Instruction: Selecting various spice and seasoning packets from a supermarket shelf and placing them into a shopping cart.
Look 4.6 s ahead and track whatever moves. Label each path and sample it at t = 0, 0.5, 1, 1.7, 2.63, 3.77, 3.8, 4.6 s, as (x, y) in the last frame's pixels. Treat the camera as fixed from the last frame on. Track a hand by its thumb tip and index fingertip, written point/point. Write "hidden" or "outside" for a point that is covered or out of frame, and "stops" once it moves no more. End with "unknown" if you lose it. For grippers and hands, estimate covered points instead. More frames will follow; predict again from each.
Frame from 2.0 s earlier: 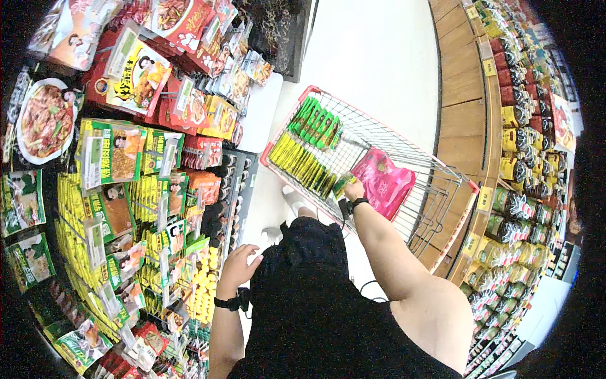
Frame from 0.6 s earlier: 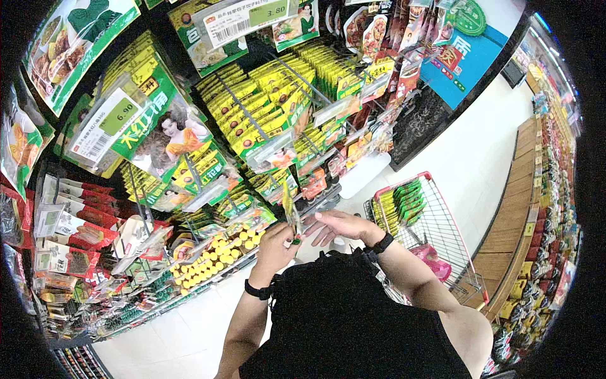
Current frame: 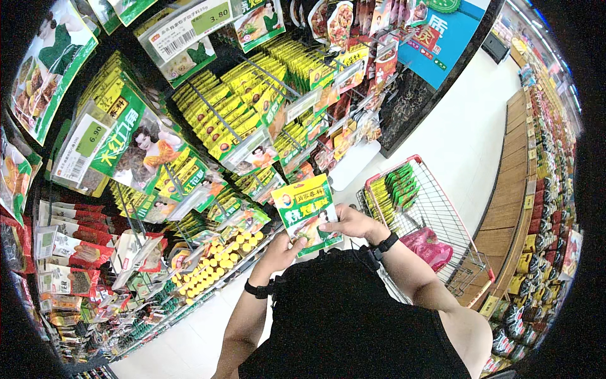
green and yellow barbecue seasoning packet: (308, 214) (302, 215) (300, 219) (289, 219) (336, 138) (319, 53) (315, 54) (283, 40)
left hand: (305, 237)/(302, 223) (302, 236)/(302, 225) (302, 239)/(303, 228) (293, 242)/(291, 230) (277, 263)/(280, 260) (282, 218)/(281, 218) stops
right hand: (320, 227)/(314, 222) (319, 229)/(312, 222) (322, 237)/(313, 231) (307, 225)/(302, 224) (353, 146)/(333, 134) (360, 54)/(351, 49) (357, 55)/(349, 49) (316, 44)/(322, 33)

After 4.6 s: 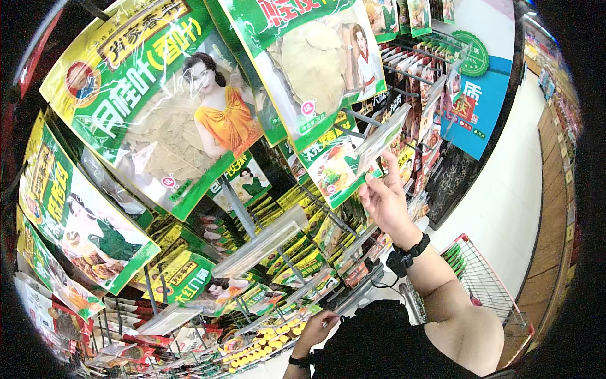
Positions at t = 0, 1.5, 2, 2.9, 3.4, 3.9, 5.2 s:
green and yellow barbecue seasoning packet: (336, 163) (314, 143) stops
green and yellow star anise packet: hidden hidden hidden (466, 291) (455, 287) (459, 281) (371, 314)
left hand: (339, 317)/(337, 315) (326, 352)/(324, 348) (330, 373)/(329, 368) (395, 339)/(392, 334) (398, 339)/(396, 335) (395, 340)/(390, 338) (365, 341)/(365, 331)
right hand: (370, 172)/(374, 155) (339, 349)/(313, 333) unknown

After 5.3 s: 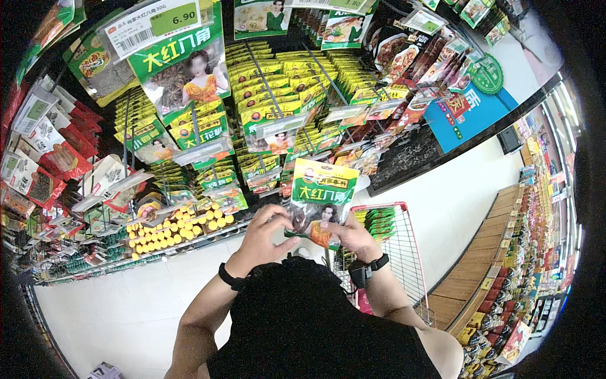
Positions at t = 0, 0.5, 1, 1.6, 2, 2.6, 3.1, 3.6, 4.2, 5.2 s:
green and yellow star anise packet: (321, 202) (281, 220) (267, 203) (192, 105) (178, 81) (191, 79) (191, 71) stops
left hand: (297, 236)/(292, 223) (291, 236)/(290, 220) (267, 241)/(263, 220) (222, 245)/(228, 244) (220, 242)/(227, 243) (235, 240)/(236, 237) (250, 248)/(249, 244) (308, 255)/(305, 250) (325, 271)/(325, 262) (323, 265)/(320, 260)
right hand: (322, 224)/(317, 210) (302, 238)/(300, 218) (288, 224)/(284, 216) (252, 140)/(251, 139) (258, 116)/(257, 108) (263, 126)/(270, 102) (355, 161)/(355, 159) (416, 209)/(415, 209) (368, 270)/(364, 269) (336, 274)/(334, 278)

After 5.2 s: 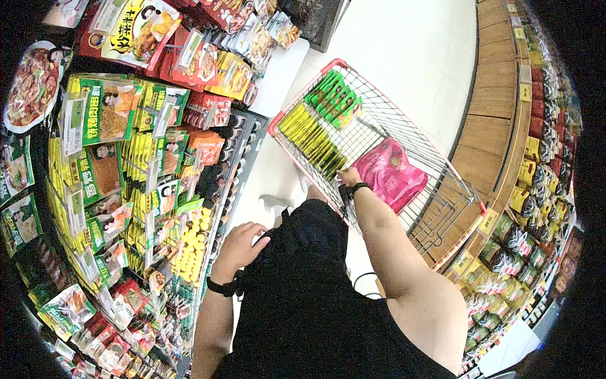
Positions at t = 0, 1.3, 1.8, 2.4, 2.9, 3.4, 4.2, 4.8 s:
green and yellow barbecue seasoning packet: hidden (341, 168) (336, 169) (355, 169) (370, 158) (339, 136) (204, 249) (209, 240)
left hand: (268, 237)/(264, 230) (265, 239)/(261, 232) (267, 239)/(263, 233) (279, 236)/(275, 229) (267, 234)/(264, 225) (238, 236)/(234, 228) (205, 248)/(212, 230) (208, 248)/(207, 234)
right hand: (336, 170)/(339, 173) (338, 167)/(344, 175) (333, 170)/(339, 176) (355, 167)/(355, 170) (366, 153)/(365, 157) (346, 127)/(343, 137) (196, 243)/(188, 239) (198, 247)/(186, 237)

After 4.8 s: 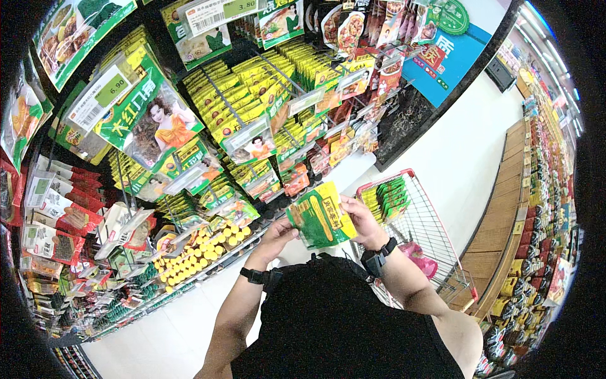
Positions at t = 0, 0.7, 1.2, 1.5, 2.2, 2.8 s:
green and yellow barbecue seasoning packet: (321, 217) (306, 205) (317, 220) (307, 221) (305, 200) (358, 115)
left hand: (298, 230)/(303, 221) (290, 230)/(288, 222) (299, 235)/(304, 227) (298, 231)/(297, 224) (286, 243)/(281, 237) (256, 253)/(251, 251)
right hand: (342, 202)/(323, 197) (333, 208)/(326, 210) (323, 215)/(307, 233) (323, 201)/(308, 236) (314, 224)/(309, 217) (366, 135)/(360, 128)

